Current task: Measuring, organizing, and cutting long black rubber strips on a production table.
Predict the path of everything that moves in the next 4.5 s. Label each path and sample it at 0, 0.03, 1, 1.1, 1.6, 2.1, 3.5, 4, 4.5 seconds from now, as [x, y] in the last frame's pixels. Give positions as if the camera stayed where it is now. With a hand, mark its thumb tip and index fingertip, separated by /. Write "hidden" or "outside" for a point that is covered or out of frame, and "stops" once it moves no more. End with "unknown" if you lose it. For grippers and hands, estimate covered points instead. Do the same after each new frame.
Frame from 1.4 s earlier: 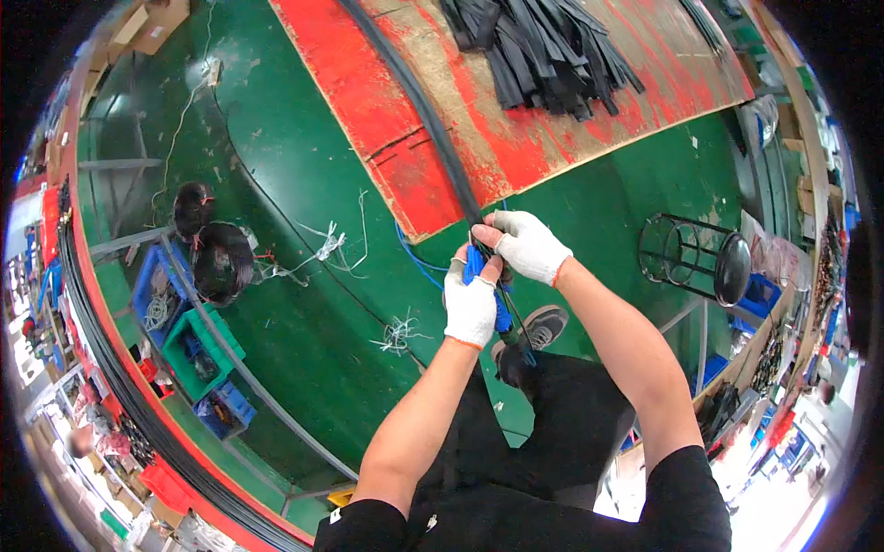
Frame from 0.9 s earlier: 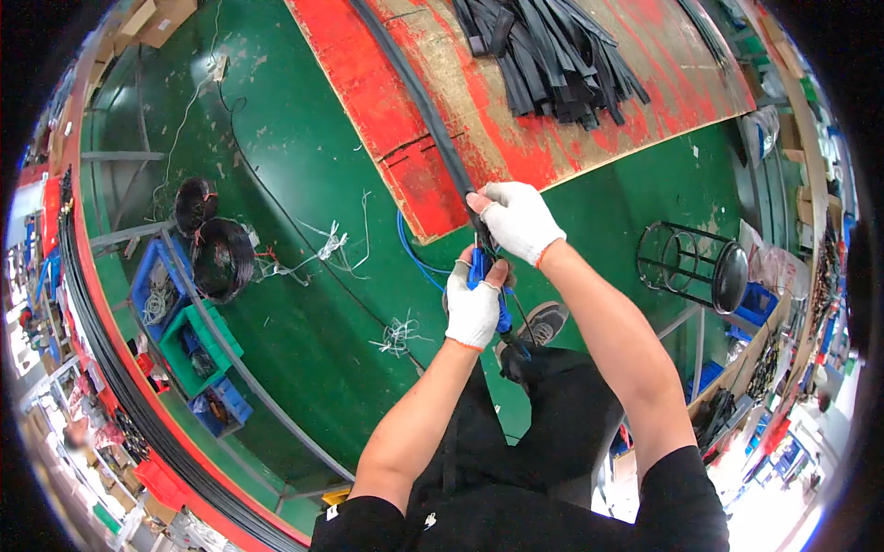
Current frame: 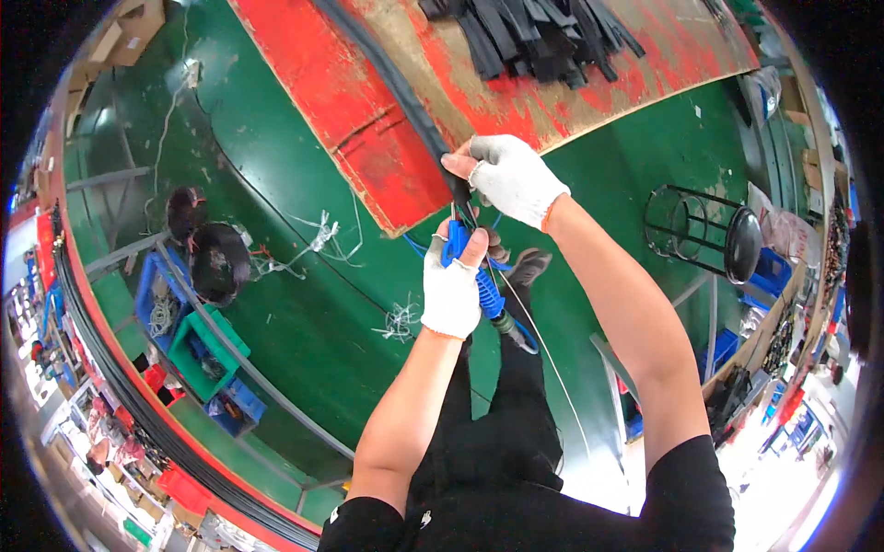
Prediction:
blue air blow gun: [464, 254] [462, 251] [456, 236] [458, 238] [469, 244] [392, 235] [378, 188] [371, 165] [356, 149]
long black rubber sleeve with cable: [409, 103] [405, 101] [369, 86] [366, 82] [372, 92] [378, 84] [338, 69] [322, 27] [310, 20]
left hand: [486, 235]/[471, 214] [481, 232]/[468, 213] [483, 215]/[466, 204] [484, 216]/[466, 204] [487, 218]/[477, 208] [405, 185]/[389, 182] [401, 145]/[385, 121] [397, 113]/[379, 96] [381, 93]/[368, 79]
right hand: [449, 164]/[459, 174] [451, 169]/[459, 177] [434, 145]/[440, 142] [436, 150]/[441, 147] [433, 164]/[436, 158] [445, 145]/[444, 157] [470, 198]/[460, 194] [435, 178]/[438, 176] [456, 173]/[446, 146]

